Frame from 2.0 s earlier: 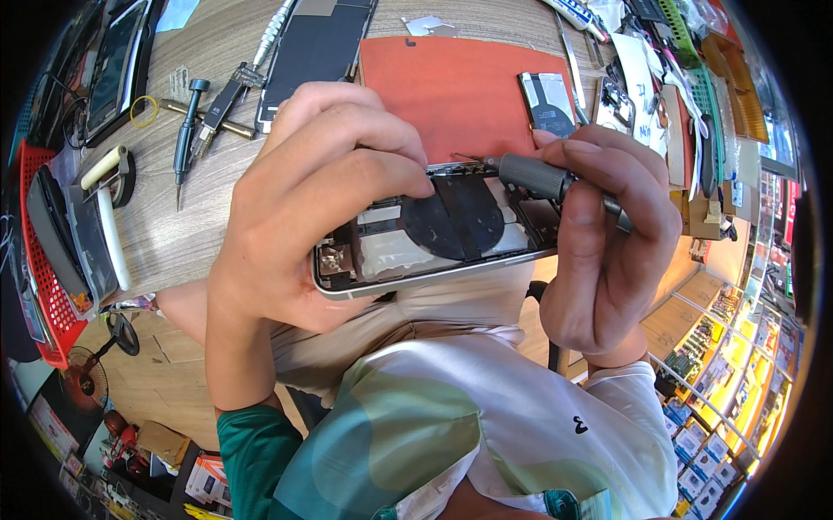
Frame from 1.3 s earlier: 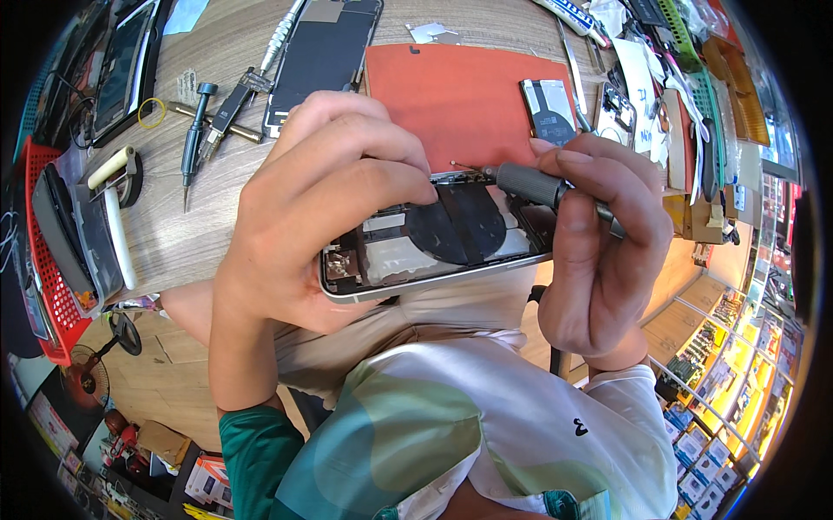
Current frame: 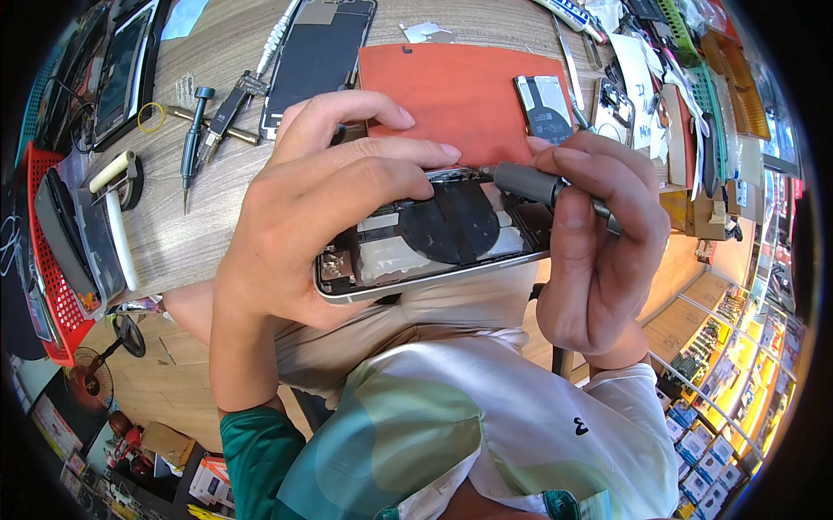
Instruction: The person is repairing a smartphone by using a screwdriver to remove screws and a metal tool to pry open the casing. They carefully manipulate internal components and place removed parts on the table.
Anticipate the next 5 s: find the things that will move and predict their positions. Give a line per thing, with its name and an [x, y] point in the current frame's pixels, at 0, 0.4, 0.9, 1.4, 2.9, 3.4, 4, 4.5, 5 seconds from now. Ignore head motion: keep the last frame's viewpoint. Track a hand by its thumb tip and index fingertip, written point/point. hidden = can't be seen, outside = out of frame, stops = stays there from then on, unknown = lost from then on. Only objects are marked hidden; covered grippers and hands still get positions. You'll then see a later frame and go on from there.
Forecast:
gray precision screwdriver: [539, 187] [537, 186] [536, 185] [537, 184] [537, 205] [536, 205] [536, 204] [537, 205] [533, 217]
right hand: [575, 195]/[569, 154] [575, 195]/[572, 154] [571, 195]/[570, 150] [574, 195]/[573, 149] [571, 213]/[570, 168] [573, 215]/[569, 165] [571, 211]/[568, 166] [573, 217]/[565, 170] [568, 232]/[557, 202]

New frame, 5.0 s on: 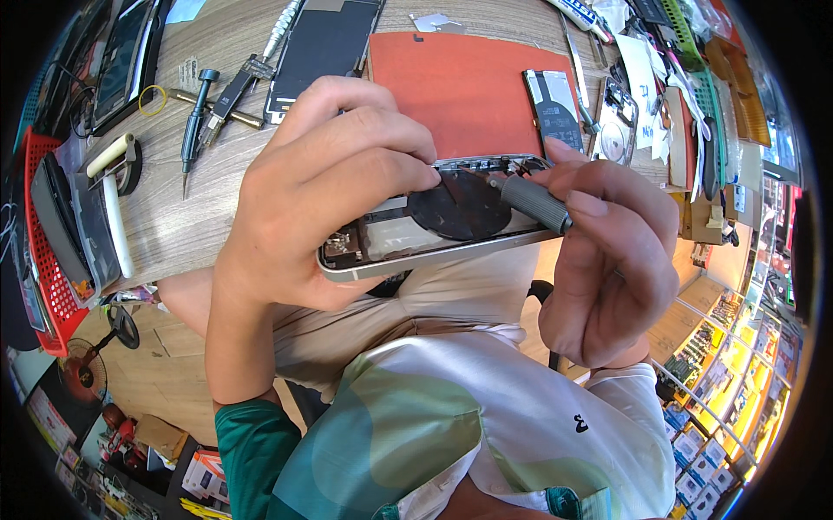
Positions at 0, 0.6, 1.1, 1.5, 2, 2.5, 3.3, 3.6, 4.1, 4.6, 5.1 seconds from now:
gray precision screwdriver: [544, 207] [546, 209] [557, 208] [559, 93] [551, 34] stops
metal tweezers: [577, 60] [577, 60] [577, 60] [577, 60] [577, 60] [585, 70] [599, 88] [584, 119] [570, 154] [571, 148] [574, 155]
left hand: [411, 258]/[418, 177] [415, 254]/[424, 172] [416, 251]/[427, 173] [399, 265]/[417, 171] [395, 265]/[414, 175] [413, 257]/[424, 172] [421, 250]/[422, 167] [429, 265]/[419, 169] [420, 226]/[421, 168] [430, 246]/[421, 167] [439, 287]/[417, 163]
right hand: [577, 224]/[569, 193] [582, 220]/[573, 177] [602, 219]/[597, 181] [628, 62]/[616, 33] [587, 50]/[583, 29] [592, 37]/[578, 28] [610, 121]/[559, 82] [551, 166]/[529, 135] [530, 192]/[518, 159] [514, 176]/[501, 149] [521, 172]/[508, 150]

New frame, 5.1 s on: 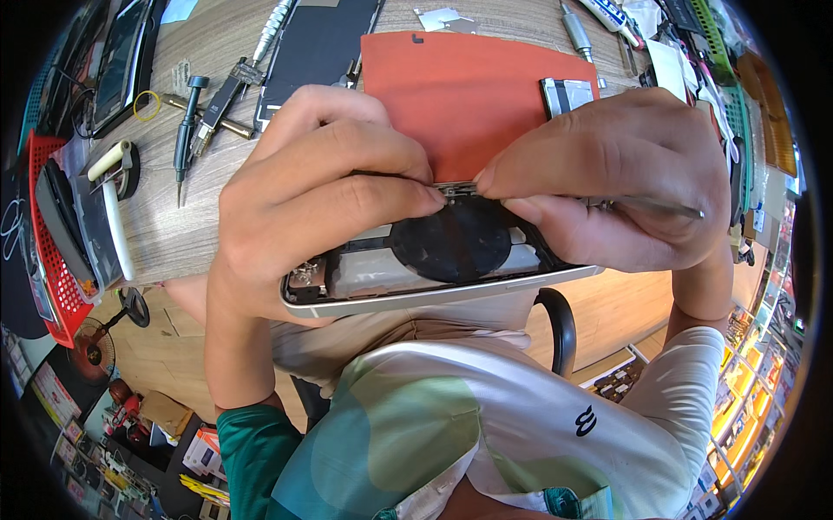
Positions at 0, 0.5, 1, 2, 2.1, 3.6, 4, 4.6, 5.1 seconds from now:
metal tweezers: [592, 200] [594, 205] [611, 174] [583, 175] [581, 175] [579, 174] [576, 180] stops
left hand: [421, 332]/[416, 181] [417, 341]/[416, 183] [425, 318]/[416, 184] [417, 248]/[427, 197] [420, 247]/[427, 195] [419, 247]/[425, 196] [418, 245]/[424, 193] [417, 243]/[436, 192] [409, 243]/[436, 192]
right hand: [531, 200]/[517, 177] [537, 200]/[518, 180] [584, 196]/[558, 165] [559, 210]/[529, 175] [556, 210]/[526, 173] [552, 202]/[522, 174] stops

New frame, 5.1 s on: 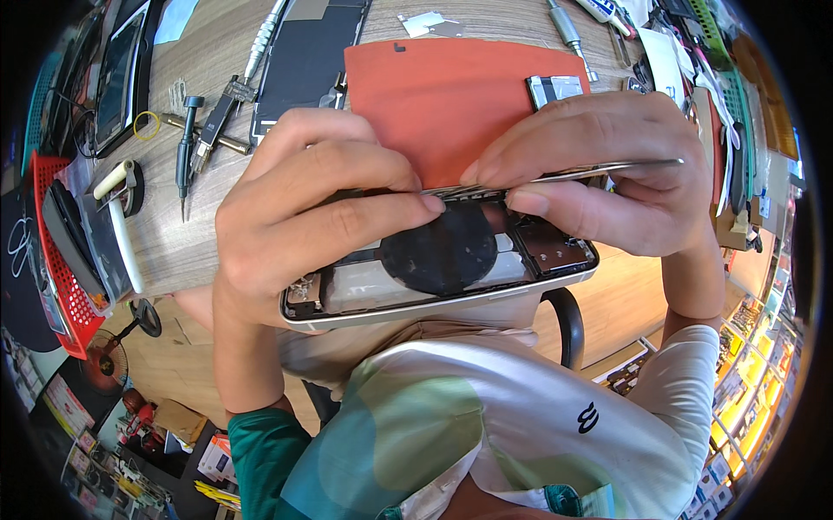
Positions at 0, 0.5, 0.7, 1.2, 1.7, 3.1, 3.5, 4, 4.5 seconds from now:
gray precision screwdriver: [565, 26] [565, 26] [565, 26] [565, 26] [565, 26] [577, 29] [726, 140] [527, 282] [505, 247]
metal tweezers: [560, 175] [604, 116] [604, 90] [601, 54] stops
silver screwdriver with dark cap: hidden hidden hidden [590, 107] [602, 85] [562, 54] stops
left hand: [402, 249]/[424, 198] [397, 244]/[419, 195] [387, 245]/[416, 194] [385, 243]/[414, 199] [397, 266]/[408, 199] [401, 265]/[421, 213] [394, 251]/[422, 199] [403, 258]/[432, 212] [408, 264]/[437, 212]
right hand: [539, 201]/[513, 176] [564, 126]/[528, 87] [590, 72]/[566, 35] [613, 89]/[615, 72] [600, 107]/[621, 98] [580, 44]/[590, 26] [768, 227]/[760, 172] [490, 403]/[570, 332] [518, 324]/[573, 310]

